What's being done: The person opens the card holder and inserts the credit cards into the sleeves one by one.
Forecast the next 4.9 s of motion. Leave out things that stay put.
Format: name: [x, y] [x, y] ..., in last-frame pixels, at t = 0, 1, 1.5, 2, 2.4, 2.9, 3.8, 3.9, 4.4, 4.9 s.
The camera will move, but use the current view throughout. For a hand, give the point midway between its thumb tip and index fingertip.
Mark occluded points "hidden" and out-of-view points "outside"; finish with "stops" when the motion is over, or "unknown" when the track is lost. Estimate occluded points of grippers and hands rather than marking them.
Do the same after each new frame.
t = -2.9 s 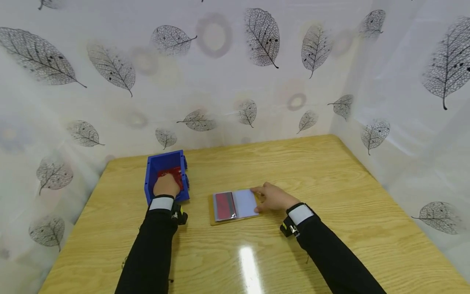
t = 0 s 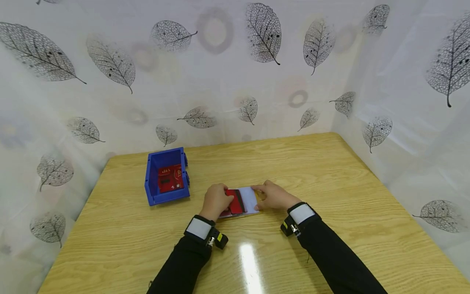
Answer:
red credit card: [234, 202] [231, 202] [234, 201] [243, 200] [246, 201] [246, 201] [245, 201] [245, 202] [240, 204] [237, 200]
left hand: [229, 193] [232, 190] [230, 192] [237, 190] [242, 190] [230, 199] [225, 207] stops
right hand: [252, 197] [252, 197] [252, 197] [251, 197] [252, 196] [251, 196] [250, 199] [249, 200] [247, 197] [241, 186]

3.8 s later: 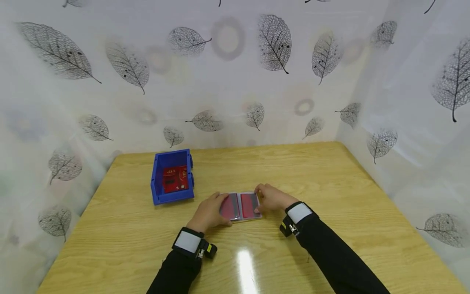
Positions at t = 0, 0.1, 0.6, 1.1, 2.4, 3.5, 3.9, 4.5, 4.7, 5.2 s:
red credit card: [250, 205] [249, 206] [244, 208] [242, 203] [228, 206] stops
red credit card: [175, 179] [175, 179] [175, 179] [175, 179] [175, 179] [176, 176] [176, 174] [176, 174] [182, 176] [186, 156]
left hand: [230, 209] [230, 209] [231, 209] [231, 209] [185, 175] [177, 180] [178, 182] [173, 179] [176, 175] [180, 161]
right hand: [254, 203] [253, 204] [251, 201] [246, 189] [234, 210] stops

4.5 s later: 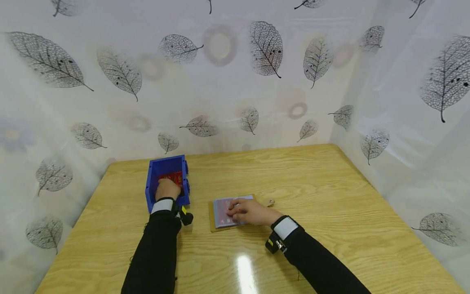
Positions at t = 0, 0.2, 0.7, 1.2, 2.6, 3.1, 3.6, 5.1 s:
red credit card: [171, 180] [176, 182] [180, 161] [227, 183] [246, 201] [245, 204] [244, 206] [221, 211]
left hand: [168, 185] [171, 181] [174, 166] [220, 187] [227, 214] unknown
right hand: [230, 216] [230, 216] [231, 216] [237, 186] [251, 201] [251, 204] [249, 201] [257, 198]

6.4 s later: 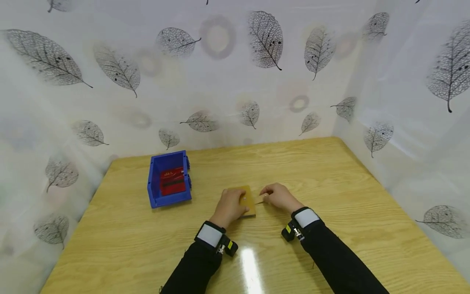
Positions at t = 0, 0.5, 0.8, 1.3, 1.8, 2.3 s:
right hand: [261, 196] [245, 197] [243, 200] [241, 203] stops

